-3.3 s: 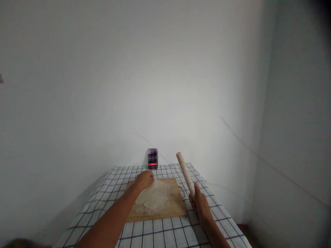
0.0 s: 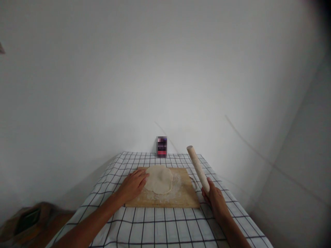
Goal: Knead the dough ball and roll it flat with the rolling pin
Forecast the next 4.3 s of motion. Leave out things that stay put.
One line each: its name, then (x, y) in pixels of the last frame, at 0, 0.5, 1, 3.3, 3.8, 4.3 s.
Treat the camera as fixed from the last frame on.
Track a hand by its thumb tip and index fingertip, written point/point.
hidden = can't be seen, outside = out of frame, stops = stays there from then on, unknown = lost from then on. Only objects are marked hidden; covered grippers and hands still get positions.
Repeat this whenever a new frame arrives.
wooden rolling pin: (200, 172) (199, 172) (199, 171) (161, 190) (153, 191) (157, 189)
left hand: (146, 179)/(150, 175) (146, 179)/(150, 174) (146, 180)/(149, 174) (169, 165)/(172, 165) (157, 166)/(160, 165) (166, 163)/(166, 164)
right hand: (206, 178)/(206, 193) (206, 178)/(205, 193) (206, 178)/(206, 194) (162, 206)/(164, 191) (157, 209)/(154, 191) (162, 203)/(163, 195)

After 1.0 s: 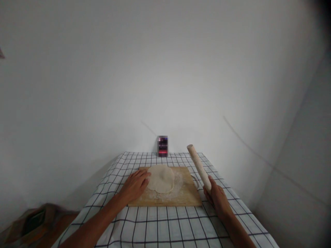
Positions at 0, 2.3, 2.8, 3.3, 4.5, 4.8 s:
wooden rolling pin: (200, 169) (163, 189) (155, 190) (159, 188) (155, 190) (163, 184)
left hand: (148, 179)/(151, 173) (171, 164)/(174, 164) (159, 166)/(162, 164) (168, 162)/(167, 163) unknown
right hand: (208, 176)/(208, 193) (164, 205)/(167, 190) (160, 208)/(156, 190) (165, 202)/(165, 194) (167, 199)/(164, 193) (174, 178)/(180, 185)

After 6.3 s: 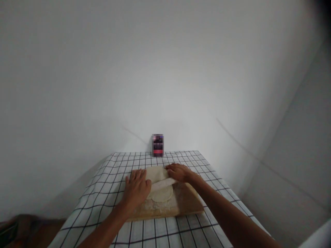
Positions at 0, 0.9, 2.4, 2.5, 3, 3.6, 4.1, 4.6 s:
wooden rolling pin: (161, 185) (161, 185) (163, 191) (163, 190) (164, 196) (164, 192) (164, 188) (162, 185)
left hand: (147, 180)/(147, 172) (150, 179)/(150, 170) (154, 187)/(153, 177) (154, 184)/(153, 175) (155, 195)/(155, 182) (157, 189)/(155, 178) (157, 186)/(155, 176) (155, 179)/(152, 171)
right hand: (168, 169)/(165, 167) (172, 173)/(168, 170) (176, 182)/(174, 181) (175, 180)/(173, 179) (177, 189)/(174, 185) (175, 182)/(173, 181) (171, 174)/(169, 170) (170, 171)/(167, 166)

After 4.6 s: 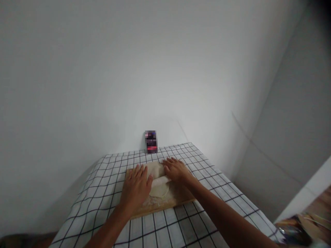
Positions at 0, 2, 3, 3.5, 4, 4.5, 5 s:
right hand: (165, 167)/(162, 162) (161, 159)/(164, 164) (165, 167)/(169, 175) (161, 161)/(161, 162) (165, 164)/(163, 164) (164, 162)/(164, 163) (160, 160)/(164, 162)

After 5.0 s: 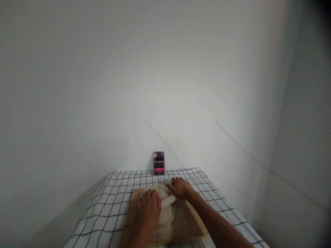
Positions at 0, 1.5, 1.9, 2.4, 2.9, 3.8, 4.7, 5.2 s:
flattened white dough: (161, 204) (161, 204) (161, 204) (161, 204) (161, 204) (161, 204) (158, 216) (128, 204)
wooden rolling pin: (166, 202) (168, 203) (172, 212) (168, 221) (187, 196) (195, 204) (197, 203) (198, 204)
left hand: (156, 196)/(157, 197) (162, 201)/(161, 191) (163, 224)/(169, 203) (146, 235)/(152, 218) (133, 231)/(132, 215) (131, 239)/(132, 222) (170, 198)/(169, 184) (128, 191)/(129, 193)
right hand: (167, 183)/(172, 186) (174, 186)/(173, 190) (182, 202)/(178, 201) (179, 228)/(187, 216) (190, 207)/(196, 221) (197, 218)/(206, 238) (201, 217)/(207, 237) (202, 219)/(209, 239)

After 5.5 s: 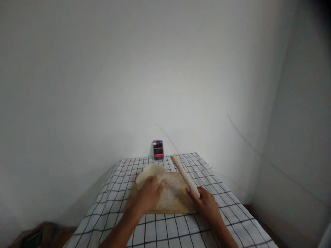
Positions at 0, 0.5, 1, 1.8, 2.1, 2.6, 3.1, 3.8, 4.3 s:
flattened white dough: (151, 175) (157, 185) (155, 188) stops
wooden rolling pin: (187, 178) (186, 178) (168, 187) (158, 189) (157, 194) (157, 192) (158, 192) (158, 197) (159, 197)
left hand: (157, 183)/(155, 172) (157, 195)/(160, 181) (136, 170)/(142, 169) (147, 178)/(150, 174) (145, 184)/(149, 178) (144, 184)/(148, 176) (145, 186)/(149, 179) (146, 190)/(149, 180) (148, 192)/(149, 181)
right hand: (188, 188)/(194, 202) (187, 189)/(193, 202) (176, 195)/(185, 198) (166, 177)/(167, 179) (168, 185)/(167, 185) (167, 181)/(167, 180) (168, 179)/(168, 180) (170, 187)/(169, 184) (170, 188)/(168, 185)

